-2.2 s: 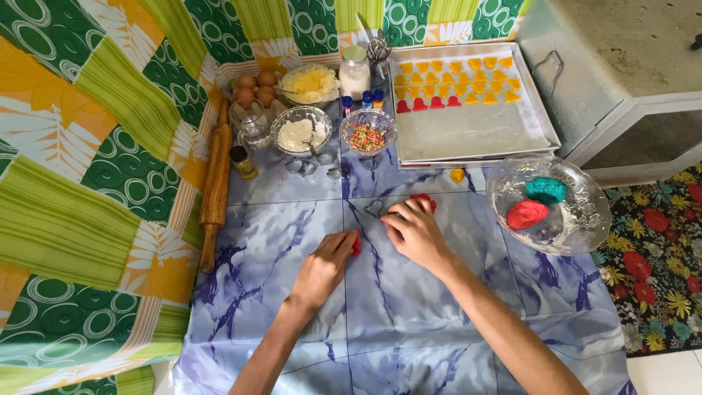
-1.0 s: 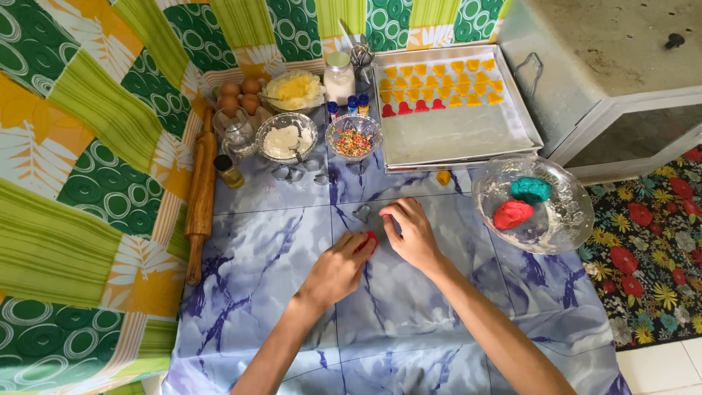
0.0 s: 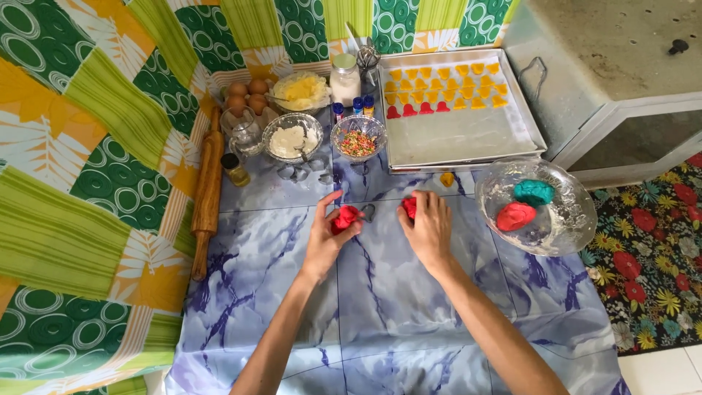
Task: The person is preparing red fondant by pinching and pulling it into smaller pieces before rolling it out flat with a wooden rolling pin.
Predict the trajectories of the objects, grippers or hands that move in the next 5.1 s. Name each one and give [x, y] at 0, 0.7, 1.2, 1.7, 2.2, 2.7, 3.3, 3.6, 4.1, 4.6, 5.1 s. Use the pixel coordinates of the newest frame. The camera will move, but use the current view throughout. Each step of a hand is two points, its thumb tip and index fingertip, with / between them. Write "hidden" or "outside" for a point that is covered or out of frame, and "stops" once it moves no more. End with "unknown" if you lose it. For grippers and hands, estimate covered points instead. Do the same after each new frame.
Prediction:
smooth red fondant piece: [346, 217] [346, 222] [347, 224] [335, 227] [332, 240] [330, 241] [342, 229] [347, 229] [339, 236] [347, 231] [342, 232]
crumpled red fondant lump: [410, 205] [419, 199] [426, 194] stops
left hand: [362, 225]/[344, 196] [338, 201]/[340, 231] [344, 208]/[352, 227] [333, 208]/[345, 210] [328, 203]/[336, 246] [321, 202]/[328, 236] [343, 214]/[350, 215] [347, 217]/[352, 217] [353, 221]/[357, 220] [347, 214]/[357, 209] [343, 206]/[338, 244]
right hand: [402, 210]/[414, 197] [390, 203]/[393, 193] [390, 204]/[395, 192] [393, 205]/[394, 194] stops

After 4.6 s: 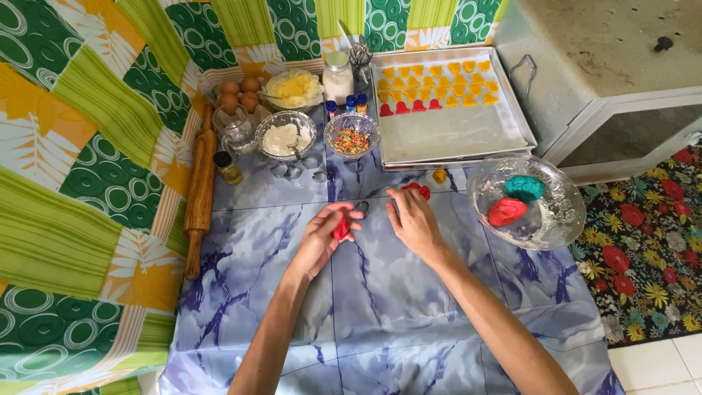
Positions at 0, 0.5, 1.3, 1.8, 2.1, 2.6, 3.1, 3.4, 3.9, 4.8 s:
smooth red fondant piece: [341, 228] [335, 230] [326, 232] [335, 229] [343, 230] [330, 250] [328, 235] [326, 236] [324, 241] [323, 234]
left hand: [340, 212]/[351, 207] [337, 204]/[332, 242] [322, 200]/[337, 230] [331, 208]/[344, 221] [340, 211]/[353, 224] [340, 208]/[332, 251] [330, 213]/[335, 234] [322, 205]/[337, 234] [322, 200]/[328, 244] [320, 203]/[316, 243]

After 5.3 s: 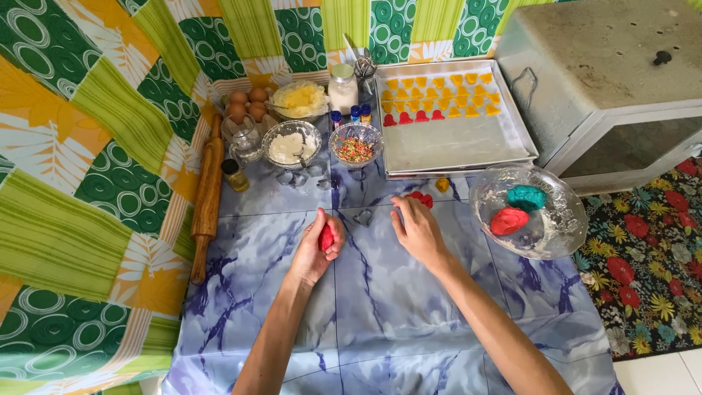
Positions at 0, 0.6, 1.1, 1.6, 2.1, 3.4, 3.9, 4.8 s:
smooth red fondant piece: [326, 237] [329, 236] [363, 258] [367, 258] [361, 263] stops
wooden rolling pin: [207, 188] [207, 188] [207, 188] [207, 188] [207, 188] [207, 186] [204, 177] [285, 182]
left hand: [319, 207]/[335, 232] [316, 208]/[339, 230] [370, 245]/[374, 229] [366, 261]/[363, 260] [347, 246]/[340, 235] [220, 218]/[188, 209] [216, 217]/[187, 206] [261, 226]/[247, 204]
right hand: [393, 211]/[392, 204] [393, 211]/[392, 204] [392, 212]/[392, 204] [392, 213]/[391, 204] [392, 212]/[391, 204] [358, 210]/[351, 198] [373, 221]/[368, 215] [398, 204]/[401, 191]

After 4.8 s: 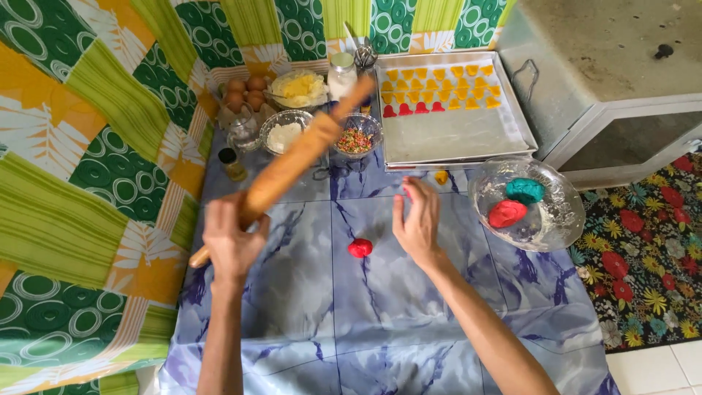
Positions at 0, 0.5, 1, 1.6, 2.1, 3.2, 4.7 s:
wooden rolling pin: [285, 170] [355, 233] [357, 243] [357, 243] [358, 247] [366, 271] [358, 238]
left hand: [259, 215]/[246, 192] [317, 251]/[319, 228] [294, 209]/[304, 209] [296, 203]/[290, 195] [306, 203]/[296, 193] [309, 255]/[301, 225] [290, 197]/[282, 185]
right hand: [398, 195]/[401, 182] [420, 192]/[430, 199] [423, 191]/[432, 202] [430, 194]/[436, 196] [431, 206]/[445, 174] [436, 236]/[448, 203] [428, 194]/[439, 164]

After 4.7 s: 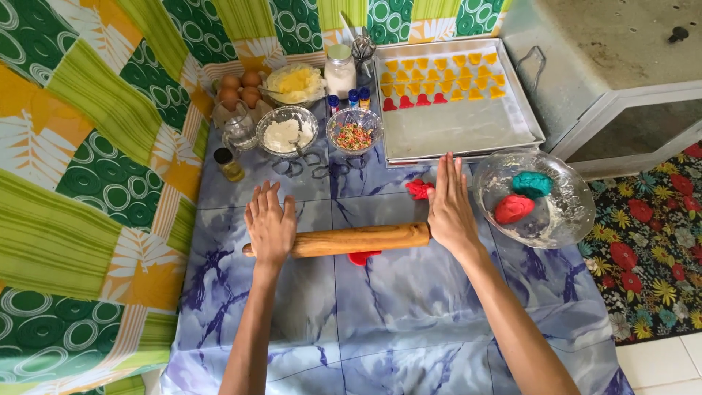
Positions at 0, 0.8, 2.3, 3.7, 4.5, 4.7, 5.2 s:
smooth red fondant piece: [363, 256] [363, 239] [367, 259] [363, 250] [368, 265] [370, 270] [369, 274]
wooden rolling pin: [359, 239] [357, 226] [366, 271] [360, 240] [368, 274] [366, 277] [367, 282]
left hand: [289, 198]/[280, 185] [273, 200]/[276, 175] [289, 261]/[285, 228] [288, 209]/[278, 195] [296, 268]/[292, 248] [297, 275]/[294, 253] [292, 279]/[299, 267]
right hand: [431, 190]/[441, 159] [424, 173]/[436, 144] [434, 227]/[442, 196] [422, 194]/[438, 164] [425, 240]/[431, 213] [385, 308]/[386, 239] [373, 288]/[364, 264]

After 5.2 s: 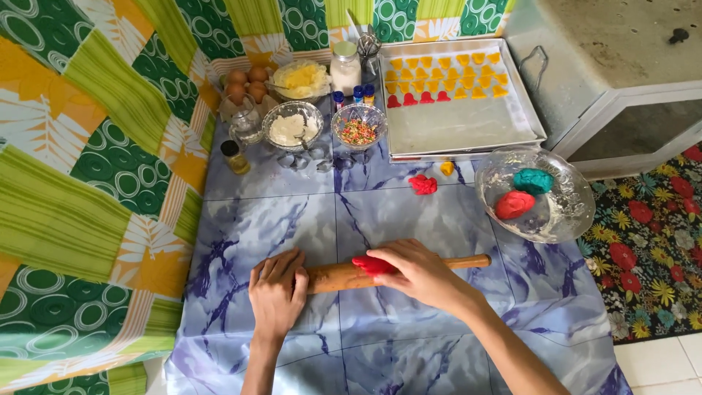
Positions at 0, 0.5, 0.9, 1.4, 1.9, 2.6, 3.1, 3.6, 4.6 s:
smooth red fondant piece: [373, 264] [370, 248] [364, 228] [364, 238] stops
wooden rolling pin: [370, 273] [372, 280] [372, 280] [373, 278] [371, 250] [361, 226] [362, 225] [361, 231] [364, 251]
left hand: [297, 269]/[303, 258] [305, 277]/[306, 276] [305, 278]/[305, 277] [303, 269]/[303, 272] [303, 236]/[296, 237] [280, 177]/[276, 175] [286, 182]/[283, 170] [289, 191]/[275, 172] [285, 217]/[271, 194]
right hand: [377, 279]/[367, 255] [372, 247]/[377, 247] [370, 246]/[366, 232] [421, 235]/[450, 262] [428, 205]/[447, 242] [428, 162]/[432, 155] [418, 165]/[424, 149] [417, 173]/[429, 149] [434, 194]/[443, 166]

